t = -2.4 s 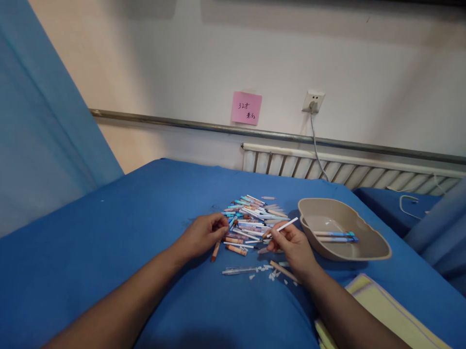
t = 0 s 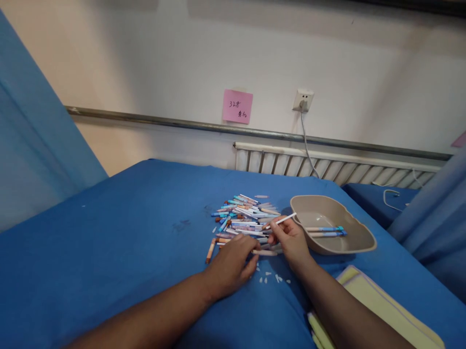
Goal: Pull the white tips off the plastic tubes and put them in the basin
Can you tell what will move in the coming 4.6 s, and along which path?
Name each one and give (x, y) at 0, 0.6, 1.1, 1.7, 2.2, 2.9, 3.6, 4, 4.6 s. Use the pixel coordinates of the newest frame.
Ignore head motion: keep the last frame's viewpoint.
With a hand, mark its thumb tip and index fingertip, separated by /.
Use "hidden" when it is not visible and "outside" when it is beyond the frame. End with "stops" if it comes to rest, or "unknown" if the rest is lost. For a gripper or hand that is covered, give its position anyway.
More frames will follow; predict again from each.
thin white pen refill tube: (281, 221) (281, 221) (281, 222) (275, 227) (264, 235) (261, 237) (228, 201) (231, 203) (226, 210)
beige lower pen barrel: (263, 253) (242, 245) (245, 244) (246, 246) (246, 246) (245, 246) (218, 223) (222, 221) (215, 231)
left hand: (258, 258)/(261, 257) (250, 233)/(249, 234) (253, 244)/(254, 246) (254, 246)/(254, 249) (256, 245)/(254, 249) (255, 246)/(256, 251) (228, 214)/(229, 214) (229, 217)/(230, 216) (221, 227)/(222, 228)
right hand: (271, 223)/(272, 226) (273, 223)/(272, 227) (272, 225)/(271, 228) (264, 232)/(264, 235) (277, 222)/(273, 229) (271, 226)/(268, 233) (256, 257)/(256, 260) (262, 242)/(262, 247) (280, 281)/(281, 267)

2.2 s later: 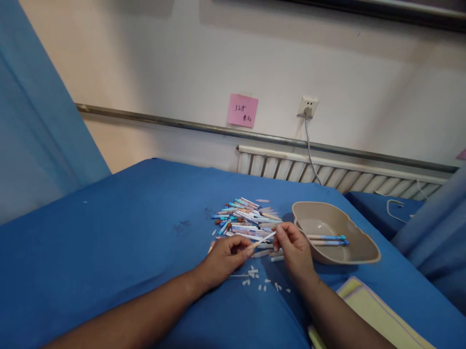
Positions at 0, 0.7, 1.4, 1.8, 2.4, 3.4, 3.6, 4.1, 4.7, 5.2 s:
thin white pen refill tube: (265, 239) (262, 241) (230, 203) (233, 205) (228, 212) (229, 216) (232, 215) (234, 218) (234, 220) (219, 207)
beige lower pen barrel: (247, 250) (246, 251) (220, 225) (223, 224) (216, 232) (219, 230) (221, 230) (224, 232) (223, 233) (209, 224)
left hand: (257, 250)/(255, 254) (256, 250)/(256, 256) (230, 217)/(231, 217) (231, 219)/(231, 219) (222, 229)/(223, 231) (227, 227)/(227, 229) (229, 228)/(228, 230) (231, 232)/(231, 233) (231, 233)/(230, 234) (218, 221)/(218, 221)
right hand: (279, 227)/(275, 234) (273, 231)/(270, 238) (256, 263)/(256, 265) (263, 247)/(262, 253) (281, 289)/(282, 274) (235, 300)/(230, 296) (244, 288)/(240, 282) (270, 274)/(264, 271) (246, 277)/(242, 278) (254, 254)/(250, 257)

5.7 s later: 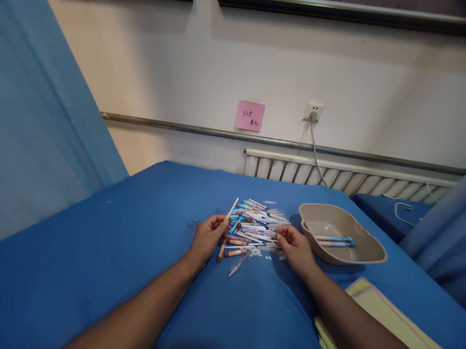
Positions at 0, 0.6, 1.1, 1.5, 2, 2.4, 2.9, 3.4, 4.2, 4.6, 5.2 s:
thin white pen refill tube: (232, 208) (234, 208) (244, 219) (259, 236) (258, 243) hidden hidden hidden hidden hidden hidden
beige lower pen barrel: (224, 223) (225, 224) (232, 231) (243, 246) (242, 250) (243, 253) (245, 258) (242, 257) stops
orange upper pen barrel: (235, 253) (229, 255) (275, 228) (280, 226) (275, 232) (266, 245) (266, 252) stops
left hand: (232, 221)/(231, 222) (231, 222)/(233, 228) (239, 231)/(239, 236) (252, 247)/(251, 252) (253, 250)/(251, 257) (254, 255)/(255, 260) (255, 260)/(255, 266) (252, 259)/(255, 264) (253, 259)/(254, 262) stops
right hand: (276, 235)/(275, 234) (233, 255)/(233, 255) (274, 227)/(274, 230) (283, 225)/(282, 225) (277, 231)/(276, 232) (263, 250)/(264, 246) (258, 258)/(262, 257) stops

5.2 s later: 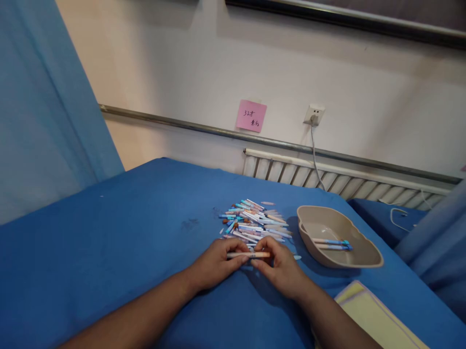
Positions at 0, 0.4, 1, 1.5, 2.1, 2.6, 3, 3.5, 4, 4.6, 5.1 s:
beige lower pen barrel: (238, 255) (240, 259) (234, 235) (229, 230) (225, 225) (227, 227) (223, 224) (205, 227) (220, 226) (224, 227) (229, 230)
orange upper pen barrel: (261, 255) (261, 260) (247, 226) (238, 218) (233, 213) (235, 216) (230, 212) (216, 217) (232, 219) (235, 222) (240, 227)
left hand: (248, 259)/(250, 261) (248, 264)/(251, 264) (241, 236)/(243, 238) (236, 226)/(234, 233) (230, 222)/(229, 229) (232, 223)/(230, 231) (228, 220)/(226, 229) (218, 226)/(216, 228) (232, 228)/(236, 225) (236, 230)/(238, 227) (235, 234)/(241, 230)
right hand: (254, 260)/(256, 258) (254, 261)/(256, 264) (274, 231)/(274, 237) (285, 247)/(285, 251) (277, 250)/(279, 255) (265, 265)/(253, 255) (256, 271)/(251, 267) (262, 256)/(258, 259) (260, 259)/(255, 258) (260, 256)/(255, 253) (258, 256)/(254, 255)

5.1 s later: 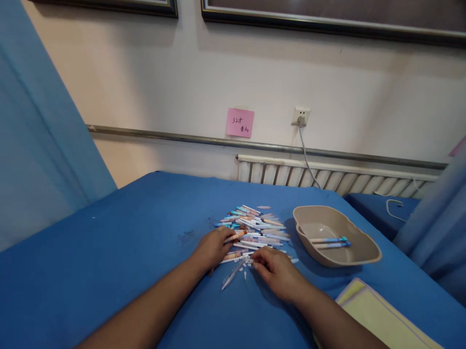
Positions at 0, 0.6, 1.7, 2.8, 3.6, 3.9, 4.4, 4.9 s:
beige lower pen barrel: (226, 240) (230, 245) (230, 244) (229, 238) (211, 226) (208, 227) stops
orange upper pen barrel: (237, 236) (241, 240) (242, 236) (240, 232) (218, 215) (215, 216) stops
left hand: (232, 243)/(238, 239) (241, 245)/(243, 247) (241, 240)/(246, 241) (237, 233)/(234, 245) (222, 222)/(219, 228) (221, 223)/(220, 227) (217, 222)/(217, 222) (215, 225)/(217, 225)
right hand: (257, 264)/(252, 264) (259, 251)/(256, 245) (298, 225)/(298, 224) (262, 271)/(258, 272) (267, 258)/(263, 259) (265, 258)/(262, 257) (259, 244)/(254, 241) (240, 233)/(238, 231)

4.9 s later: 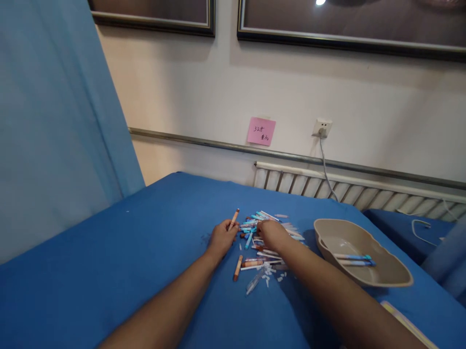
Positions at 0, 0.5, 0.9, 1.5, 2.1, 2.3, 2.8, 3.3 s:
beige lower pen barrel: (229, 229) (240, 237) (261, 252) (263, 253) stops
orange upper pen barrel: (234, 217) (249, 228) (274, 247) (275, 249) (275, 252) (275, 251) (276, 246) (276, 246)
small brown pen end cap: hidden (279, 238) (286, 242) (285, 243) (283, 250) (284, 248) (285, 239) (286, 238)
left hand: (238, 226)/(239, 227) (252, 235)/(252, 240) (273, 252)/(280, 252) (275, 253)/(275, 260) (276, 255)/(276, 264) (276, 255)/(277, 264) (275, 250)/(271, 270) (273, 248)/(274, 266)
right hand: (261, 237)/(258, 235) (280, 234)/(275, 236) (292, 238)/(287, 242) (288, 241)/(285, 245) (283, 247)/(282, 252) (290, 242)/(283, 248) (300, 234)/(287, 238) (293, 238)/(284, 237)

